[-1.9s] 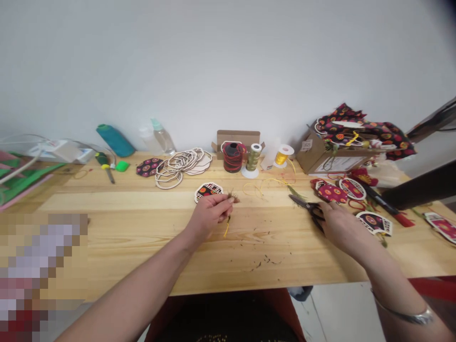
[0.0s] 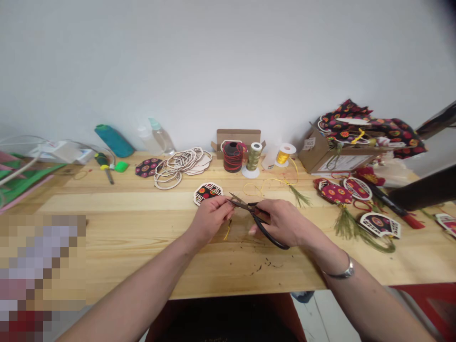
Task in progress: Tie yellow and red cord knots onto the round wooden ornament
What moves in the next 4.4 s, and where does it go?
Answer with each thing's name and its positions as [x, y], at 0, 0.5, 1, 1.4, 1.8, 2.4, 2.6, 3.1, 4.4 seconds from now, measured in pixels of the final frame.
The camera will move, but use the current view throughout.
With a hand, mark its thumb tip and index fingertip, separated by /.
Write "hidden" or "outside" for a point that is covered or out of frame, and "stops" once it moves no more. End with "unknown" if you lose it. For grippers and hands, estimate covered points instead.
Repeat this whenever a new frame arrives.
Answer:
green tassel with yellow cord: [229, 206] [227, 205] [227, 206] [229, 200] [229, 198] [232, 206] [240, 212] [243, 222] [268, 213]
left hand: [238, 202]/[236, 212] [237, 203]/[236, 210] [232, 193]/[236, 201] [233, 196]/[236, 196] [233, 196]/[234, 197] [228, 195]/[232, 204] [229, 198]/[236, 208] [232, 198]/[237, 196] [256, 234]/[256, 249]
right hand: [247, 229]/[266, 222] [249, 227]/[267, 226] [253, 216]/[269, 217] [260, 214]/[270, 217] [261, 219]/[266, 220] [249, 213]/[243, 207] [246, 219]/[246, 221] [258, 209]/[259, 218] [275, 189]/[275, 197]

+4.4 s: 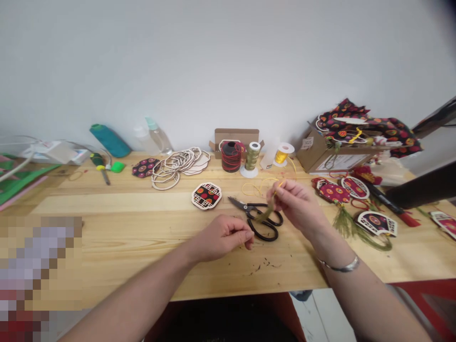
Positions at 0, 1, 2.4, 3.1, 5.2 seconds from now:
black-handled scissors: [256, 214] [252, 212] [248, 197] [248, 205] hidden
green tassel with yellow cord: [266, 213] [280, 194] stops
left hand: [254, 234]/[254, 250] [227, 194]/[231, 202] [210, 182]/[221, 186] [232, 197]/[233, 201] [234, 257]/[238, 268]
right hand: [273, 189]/[273, 196] [263, 216]/[262, 215] [252, 203]/[255, 198] [247, 214]/[255, 203] unknown

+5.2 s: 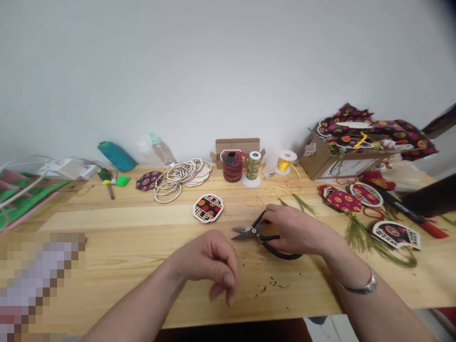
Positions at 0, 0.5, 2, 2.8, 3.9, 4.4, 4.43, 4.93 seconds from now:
black spool wound with red cord: [232, 167] [232, 167] [232, 167] [232, 167] [225, 168] [198, 186] [198, 186] [204, 175]
left hand: [235, 279]/[241, 292] [236, 313]/[261, 306] [239, 217]/[228, 237] [240, 220]/[230, 239] [240, 223]/[239, 236] [231, 213]/[236, 216] [232, 214]/[237, 218] [232, 216]/[236, 221]

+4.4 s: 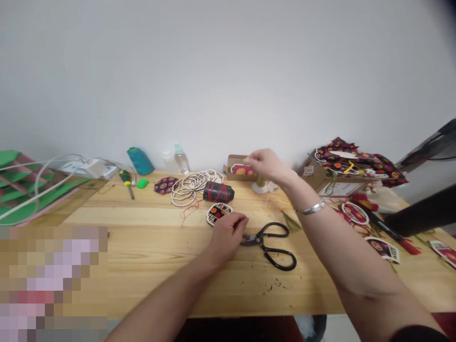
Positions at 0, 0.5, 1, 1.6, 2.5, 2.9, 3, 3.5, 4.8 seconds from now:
black-handled scissors: [265, 243] [265, 243] [265, 243] [265, 243] [265, 243] [265, 243] [265, 243] [271, 236] [311, 242]
black spool wound with red cord: [218, 193] [223, 184] [256, 178] [312, 160] [252, 192] [244, 193] stops
thin red cord strand: [190, 212] [191, 210] [239, 201] [250, 239] [237, 263] [231, 273] [230, 266] [220, 276] [247, 262]
left hand: [246, 219]/[249, 223] [246, 221]/[248, 226] [247, 216]/[239, 195] [242, 246]/[242, 253] unknown
right hand: [243, 163]/[241, 164] [228, 194]/[225, 176] [265, 174]/[262, 169] [330, 150]/[317, 158] [252, 197]/[249, 179] [240, 194]/[242, 176] [240, 198]/[239, 178] [261, 263]/[249, 253] [251, 293]/[239, 268]

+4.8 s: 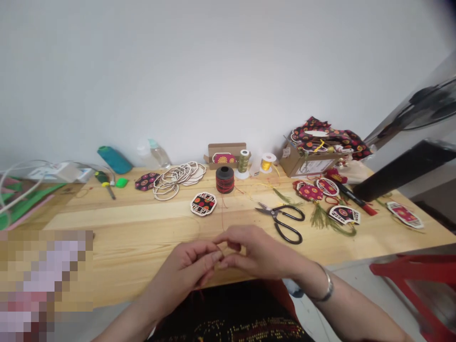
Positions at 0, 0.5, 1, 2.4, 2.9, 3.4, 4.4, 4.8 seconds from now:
thin red cord strand: [222, 242] [192, 212] [201, 193] [232, 224] [234, 225] [230, 237] [221, 236] [230, 218]
left hand: [222, 252]/[221, 267] [182, 240]/[188, 248] [189, 245]/[194, 253] [218, 229]/[221, 238] [222, 231]/[224, 239] [228, 228]/[230, 236] [141, 231]/[139, 235] [181, 211]/[182, 201]
right hand: [222, 266]/[213, 248] [219, 145]/[215, 150] [224, 86]/[221, 95] unknown

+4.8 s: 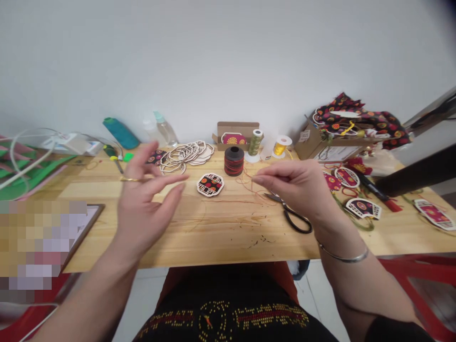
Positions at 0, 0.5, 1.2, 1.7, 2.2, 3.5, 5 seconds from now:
thin red cord strand: [239, 199] [238, 188] [238, 188] [232, 205] [237, 203] [247, 200] [249, 180]
left hand: [186, 188]/[187, 178] [216, 202]/[218, 204] [225, 196]/[227, 203] [214, 179]/[220, 183] [235, 176]/[237, 182] [237, 190]/[237, 191] [241, 208]/[243, 212]
right hand: [254, 178]/[254, 182] [265, 163]/[262, 166] [251, 173]/[250, 179] [242, 199]/[231, 198] [235, 180]/[232, 183] [246, 157]/[245, 166] [272, 128]/[274, 144]

